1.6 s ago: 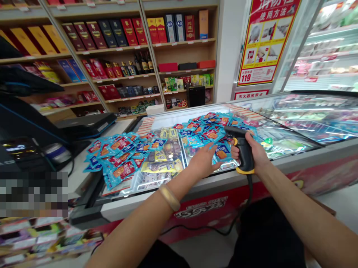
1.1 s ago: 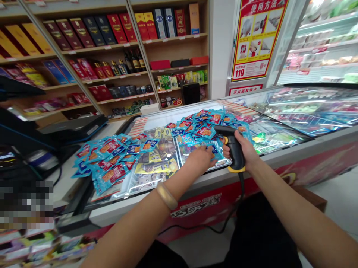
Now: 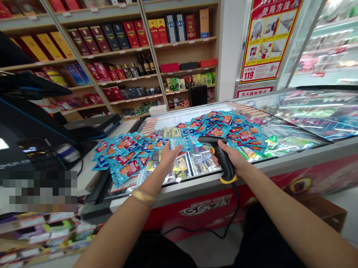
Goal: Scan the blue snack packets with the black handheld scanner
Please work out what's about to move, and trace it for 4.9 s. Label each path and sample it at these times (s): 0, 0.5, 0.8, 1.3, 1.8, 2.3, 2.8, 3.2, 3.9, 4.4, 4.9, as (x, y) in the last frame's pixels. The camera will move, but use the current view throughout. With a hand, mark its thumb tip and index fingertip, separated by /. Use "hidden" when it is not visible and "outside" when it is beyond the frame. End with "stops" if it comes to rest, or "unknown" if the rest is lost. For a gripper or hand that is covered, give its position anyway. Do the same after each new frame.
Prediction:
black handheld barcode scanner: (222, 156) (221, 156) (222, 156) (220, 159) (221, 156) (171, 145) (176, 147) (216, 138) (226, 136) (225, 137) (225, 140)
blue snack packet: (179, 144) (180, 143) (186, 147) (187, 148) (183, 144) (120, 147) hidden hidden hidden hidden hidden
left hand: (184, 146)/(179, 142) (182, 141)/(180, 141) (191, 150)/(188, 146) (190, 150)/(190, 146) (183, 147)/(184, 142) (136, 144)/(130, 137) (137, 146)/(128, 135) (178, 138)/(173, 125) (201, 130)/(194, 125) (191, 131)/(191, 132) (181, 126)/(187, 129)
right hand: (216, 140)/(212, 152) (217, 141)/(213, 153) (217, 141)/(213, 154) (216, 144)/(211, 157) (216, 141)/(212, 153) (170, 130)/(165, 142) (174, 132)/(169, 144) (215, 121)/(209, 134) (228, 120)/(220, 131) (228, 122)/(220, 133) (224, 124)/(216, 136)

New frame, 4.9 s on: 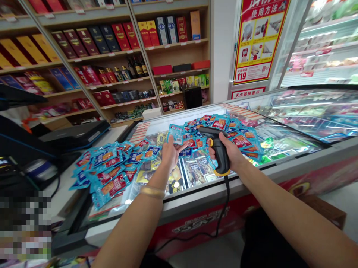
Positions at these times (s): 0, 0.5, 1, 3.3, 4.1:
black handheld barcode scanner: (219, 148) (215, 155) (205, 152) (200, 145) (199, 150)
blue snack packet: (176, 135) (180, 134) hidden (170, 140) (173, 143)
right hand: (218, 132)/(210, 144) (209, 139)/(206, 153) (201, 134)/(196, 148) (194, 128)/(190, 141) (191, 133)/(188, 146)

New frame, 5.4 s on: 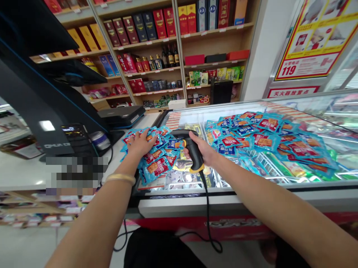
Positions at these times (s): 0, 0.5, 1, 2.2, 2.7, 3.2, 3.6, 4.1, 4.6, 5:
black handheld barcode scanner: (192, 148) (215, 138) (254, 131) (252, 140) (251, 140) (252, 139) (227, 142) (204, 146) (251, 132) (253, 135)
blue snack packet: hidden hidden (228, 141) (210, 127) (214, 129) (215, 129) (172, 125) (145, 135) hidden hidden
left hand: (156, 136)/(147, 130) (179, 130)/(169, 117) (232, 147)/(227, 135) (213, 128)/(206, 133) (220, 131)/(213, 131) (217, 128)/(213, 131) (176, 124)/(178, 118) (157, 136)/(153, 129) (217, 142)/(210, 130) (230, 153)/(222, 141)
right hand: (189, 132)/(182, 144) (213, 120)/(207, 133) (257, 112)/(246, 125) (248, 120)/(240, 134) (247, 120)/(239, 135) (250, 119)/(241, 133) (224, 121)/(218, 137) (201, 129)/(195, 141) (250, 114)/(242, 126) (254, 116)/(245, 129)

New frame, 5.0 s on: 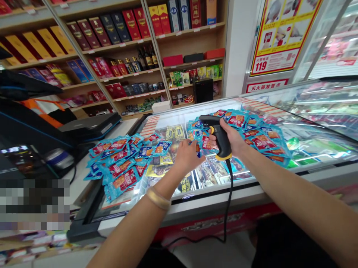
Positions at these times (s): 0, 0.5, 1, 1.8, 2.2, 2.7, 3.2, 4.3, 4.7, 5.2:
black handheld barcode scanner: (220, 136) (221, 137) (217, 145) (211, 145) (171, 146) (171, 154) (218, 131) (228, 141) (227, 145) (227, 146)
blue snack packet: (197, 150) (176, 137) (182, 137) (140, 141) (120, 143) hidden hidden hidden hidden hidden
blue snack packet: hidden hidden hidden hidden hidden hidden (189, 137) (182, 136) (188, 137) (189, 137)
left hand: (204, 155)/(197, 143) (178, 140)/(179, 130) (184, 139)/(183, 132) unknown
right hand: (219, 117)/(212, 130) (219, 118)/(213, 133) (210, 126)/(205, 140) (205, 124)/(201, 140) (167, 128)/(162, 143) (167, 137)/(160, 151) (214, 112)/(207, 125) (223, 121)/(218, 134) (219, 125)/(215, 139) (218, 127)/(216, 141)

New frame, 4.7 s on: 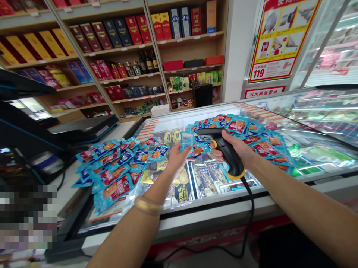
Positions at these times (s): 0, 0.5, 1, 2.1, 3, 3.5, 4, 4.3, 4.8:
black handheld barcode scanner: (228, 151) (228, 152) (223, 149) (183, 150) (229, 146) (227, 152) (226, 152) (227, 151) (178, 147)
blue snack packet: hidden hidden hidden hidden (190, 141) (187, 143) (190, 143) (190, 144) (129, 132)
left hand: (193, 146)/(193, 143) (193, 146)/(194, 143) (181, 135)/(184, 134) (142, 141)/(137, 129) (192, 143)/(189, 139) (180, 137)/(189, 140) (183, 137)/(191, 141) (184, 137)/(191, 142) (131, 132)/(131, 128)
right hand: (219, 130)/(215, 144) (219, 132)/(216, 147) (217, 129)/(212, 144) (180, 131)/(173, 146) (225, 126)/(219, 141) (221, 132)/(214, 146) (220, 133)/(215, 146) (221, 132)/(215, 147) (175, 127)/(168, 143)

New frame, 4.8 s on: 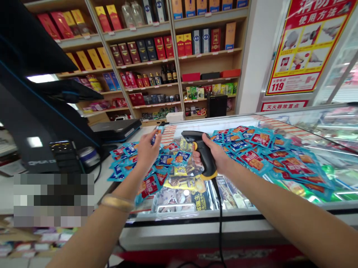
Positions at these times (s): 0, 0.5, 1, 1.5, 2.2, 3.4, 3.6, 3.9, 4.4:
black handheld barcode scanner: (204, 153) (179, 164) (228, 146) (258, 140) (256, 144) (245, 159) (246, 158) (237, 150) (177, 160)
blue snack packet: (158, 135) (140, 151) hidden hidden hidden hidden hidden hidden hidden
blue snack packet: hidden hidden hidden (215, 138) hidden (204, 152) (205, 151) (181, 137) (140, 151)
left hand: (161, 135)/(159, 131) (153, 153)/(148, 144) (202, 148)/(199, 134) (231, 143)/(229, 132) unknown
right hand: (202, 134)/(195, 148) (179, 146)/(173, 159) (226, 130)/(219, 140) (261, 127)/(252, 132) (256, 127)/(247, 137) (235, 140)/(231, 153) (237, 139)/(233, 152) (232, 131)/(227, 144) (178, 145)/(170, 155)

